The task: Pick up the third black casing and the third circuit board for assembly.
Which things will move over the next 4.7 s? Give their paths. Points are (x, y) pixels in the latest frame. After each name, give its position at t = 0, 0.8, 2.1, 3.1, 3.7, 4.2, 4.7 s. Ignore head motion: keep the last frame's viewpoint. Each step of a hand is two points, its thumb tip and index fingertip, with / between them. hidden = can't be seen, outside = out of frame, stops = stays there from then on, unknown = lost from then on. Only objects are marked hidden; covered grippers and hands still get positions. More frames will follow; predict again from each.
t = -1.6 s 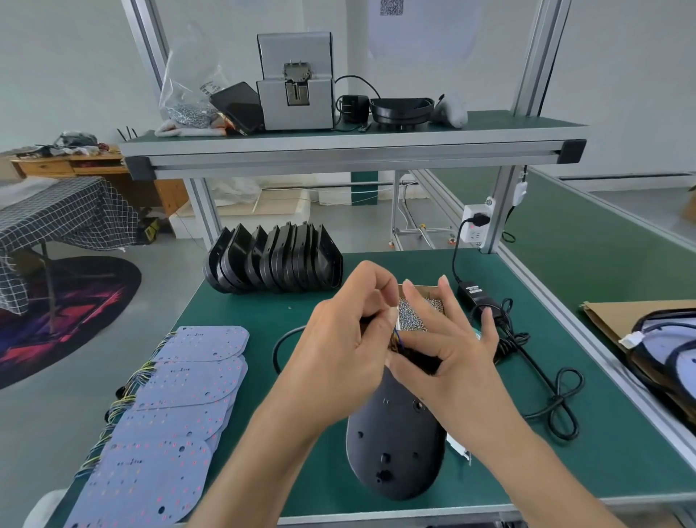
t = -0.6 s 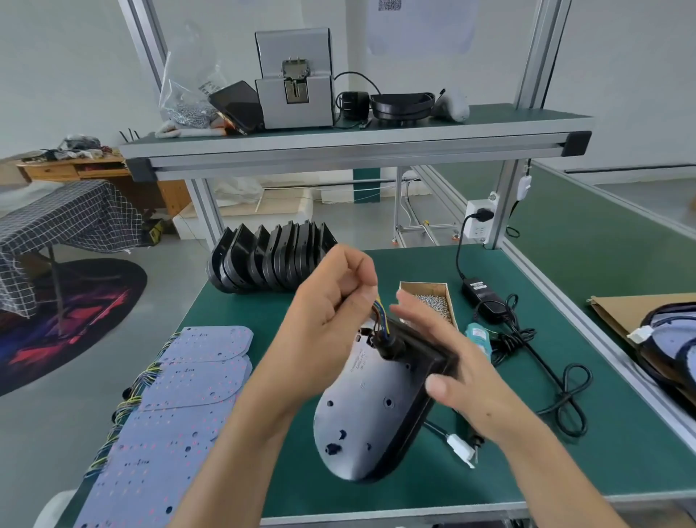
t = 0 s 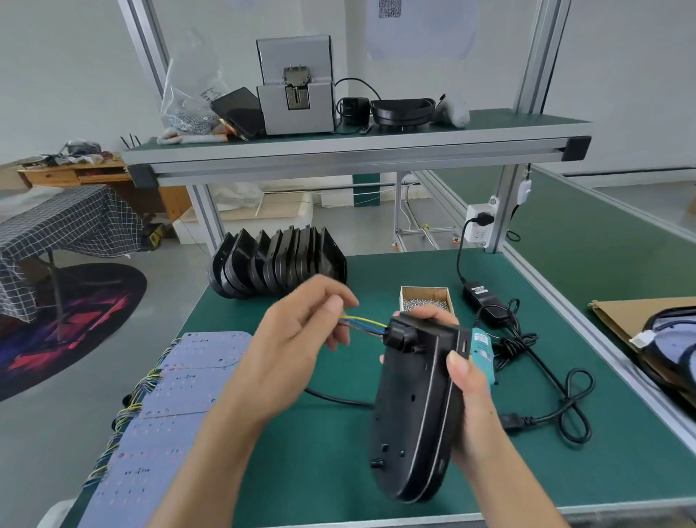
black plastic casing: (420, 405) (435, 404) (407, 402) (421, 411) (418, 419) (422, 416) (420, 422)
left hand: (338, 300)/(354, 311) (392, 343)/(399, 307) (392, 332)/(384, 320) (384, 336)/(385, 314) (387, 340)/(390, 307) (387, 344)/(396, 301) (383, 349)/(391, 313)
right hand: (429, 350)/(407, 319) (452, 329)/(412, 303) (411, 349)/(397, 296) (424, 340)/(390, 296) (413, 362)/(388, 306) (420, 347)/(402, 290) (415, 371)/(394, 302)

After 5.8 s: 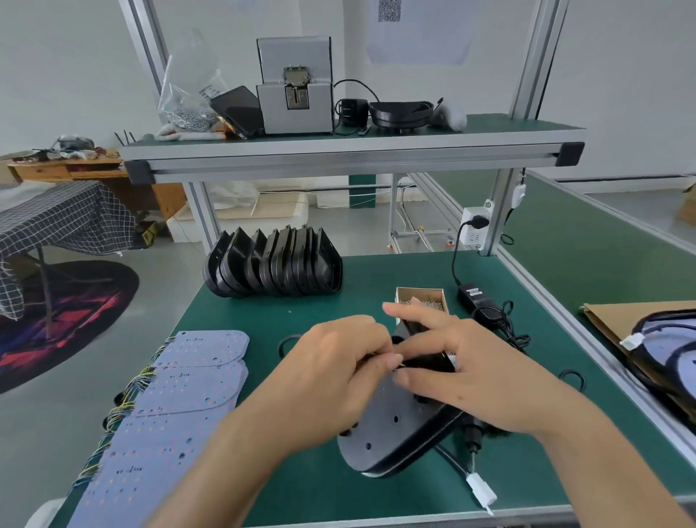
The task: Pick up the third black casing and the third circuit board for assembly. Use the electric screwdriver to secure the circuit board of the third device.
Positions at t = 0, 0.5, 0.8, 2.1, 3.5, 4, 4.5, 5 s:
black plastic casing: (400, 412) (390, 416) (387, 417) (373, 361) (367, 406) (373, 405) stops
white LED circuit board with cable: hidden hidden hidden (371, 362) (366, 407) (371, 407) (376, 404) (376, 404)
teal electric screwdriver: (472, 427) (472, 427) (472, 427) (472, 427) (472, 427) (476, 379) (519, 358) (526, 375)
left hand: (391, 351)/(375, 369) (388, 346)/(369, 363) (381, 326)/(368, 355) (354, 368)/(358, 357) (355, 419)/(338, 434) (369, 409)/(341, 437) (371, 345)/(370, 353) (413, 335)/(413, 336)
right hand: (390, 375)/(372, 361) (399, 391)/(384, 361) (419, 366)/(393, 348) (384, 340)/(385, 312) (381, 414)/(401, 422) (449, 379)/(485, 385) (493, 359)/(483, 338) (495, 368)/(479, 364)

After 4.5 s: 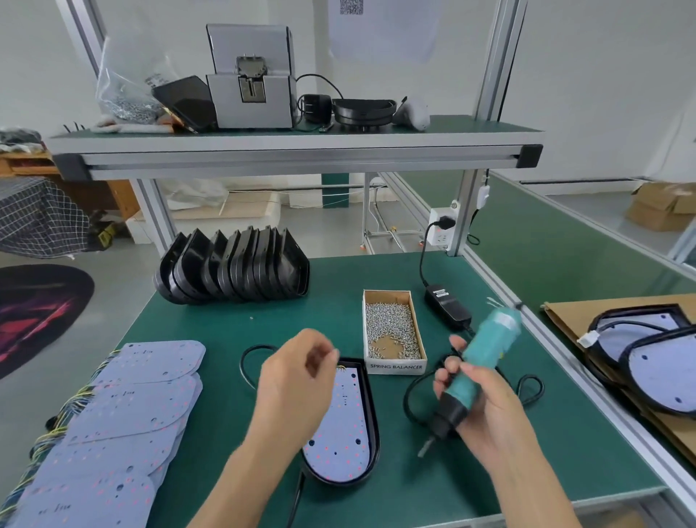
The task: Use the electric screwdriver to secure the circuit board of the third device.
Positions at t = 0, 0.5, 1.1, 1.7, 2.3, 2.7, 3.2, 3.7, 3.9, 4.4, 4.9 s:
teal electric screwdriver: (475, 370) (484, 387) (477, 383) (471, 388) (468, 382) (476, 397) (463, 401) (446, 396) (439, 395) (378, 422) (349, 436)
small silver screw: hidden hidden hidden hidden (357, 434) (353, 438) (357, 438) (351, 426) (354, 418) (338, 449) (331, 457)
left hand: (332, 354)/(330, 363) (379, 339)/(379, 340) (397, 341)/(381, 337) (387, 339)/(390, 340) (357, 425)/(354, 458) (346, 436)/(353, 453) (356, 444)/(358, 458) (356, 464)/(326, 395) (270, 421)/(274, 429) (324, 426)/(304, 432) (320, 426)/(299, 439)
right hand: (457, 363)/(447, 341) (459, 373)/(443, 369) (452, 377)/(435, 368) (473, 371)/(433, 361) (485, 342)/(474, 349) (490, 347)/(478, 355) (486, 350)/(471, 357) (476, 339)/(466, 350) (466, 337)/(457, 348) (406, 354)/(403, 366) (390, 362)/(392, 368)

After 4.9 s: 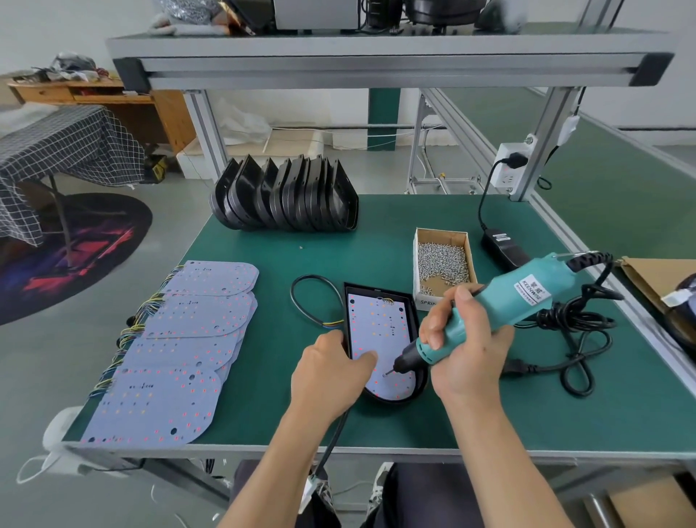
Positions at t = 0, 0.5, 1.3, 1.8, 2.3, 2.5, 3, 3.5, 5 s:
teal electric screwdriver: (487, 310) (481, 309) (472, 309) (475, 307) (511, 301) (544, 320) (535, 362) (531, 360) (543, 312)
left hand: (368, 350)/(347, 359) (366, 351)/(346, 360) (367, 352)/(349, 360) (368, 352)/(348, 359) (369, 350)/(350, 360) (369, 330)/(341, 349) (432, 271)/(434, 274) (434, 278)/(427, 283) (385, 327)/(388, 357)
right hand: (454, 292)/(454, 299) (438, 292)/(443, 300) (429, 294)/(433, 301) (431, 292)/(433, 297) (471, 284)/(464, 289) (545, 287)/(530, 291) (530, 332)/(520, 333) (524, 333)/(511, 335) (549, 274)/(533, 280)

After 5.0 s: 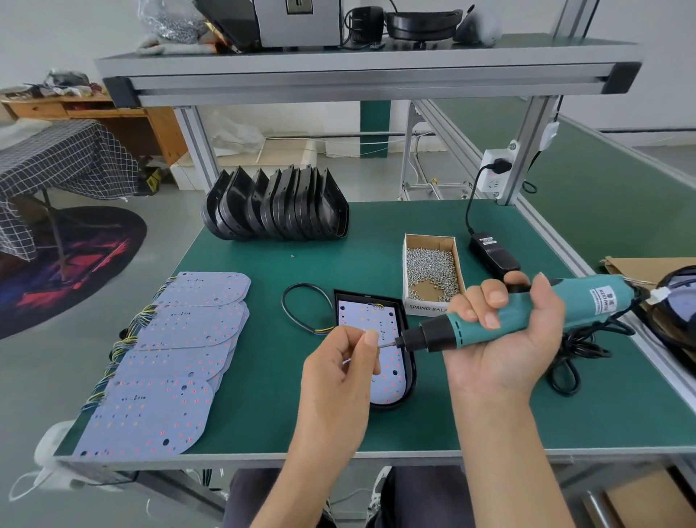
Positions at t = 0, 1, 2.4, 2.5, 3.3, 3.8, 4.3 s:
teal electric screwdriver: (520, 314) (464, 266) (422, 251) (420, 249) (409, 246) (433, 235) (513, 330)
small silver screw: (381, 345) (356, 310) (342, 310) (340, 310) (337, 310) hidden hidden
left hand: (370, 332)/(374, 361) (353, 329)/(335, 333) (349, 325)/(331, 339) (350, 325)/(332, 338) (348, 326)/(332, 340) (348, 328)/(330, 341) (365, 272)/(364, 277)
right hand: (525, 276)/(509, 283) (447, 240)/(438, 251) (395, 235)/(394, 246) (390, 233)/(390, 244) (375, 235)/(378, 242) (399, 220)/(396, 227) (503, 305)/(489, 310)

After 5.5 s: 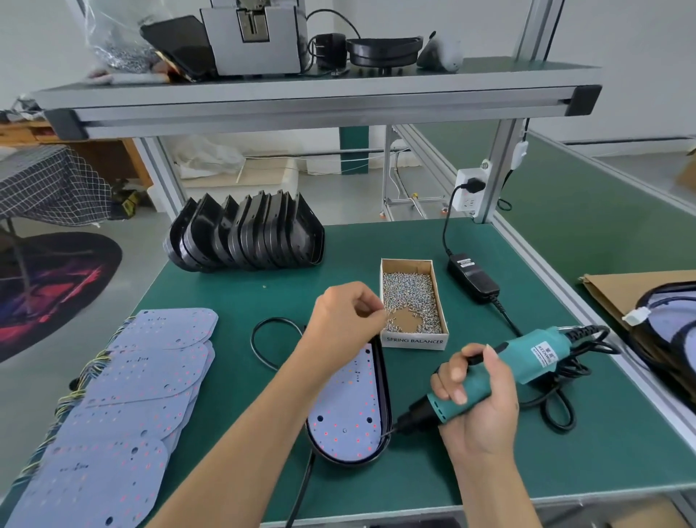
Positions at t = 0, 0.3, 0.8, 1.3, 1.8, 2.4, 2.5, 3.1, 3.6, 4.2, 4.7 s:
teal electric screwdriver: (489, 377) (490, 366) (486, 345) (473, 339) (476, 341) (476, 343) (476, 343) (479, 346) (486, 339) (468, 308) (459, 306)
small silver screw: (390, 315) (341, 349) (335, 376) (335, 385) (338, 377) (337, 378) (337, 377) (345, 376) (349, 364) (370, 361) (369, 361)
left hand: (383, 312)/(382, 315) (337, 354)/(330, 350) (324, 370)/(334, 378) (320, 371)/(340, 394) (323, 372)/(347, 387) (320, 372)/(347, 383) (321, 370)/(347, 382) (326, 374)/(351, 373) (309, 359)/(346, 350) (330, 376)/(307, 383) (331, 372)/(306, 380)
right hand: (479, 347)/(467, 355) (483, 333)/(469, 341) (500, 303)/(480, 314) (480, 298)/(462, 312) (484, 301)/(467, 313) (487, 302)/(469, 313) (487, 304)/(468, 315) (491, 306)/(472, 317) (499, 298)/(480, 310) (441, 284)/(441, 298) (432, 284)/(434, 301)

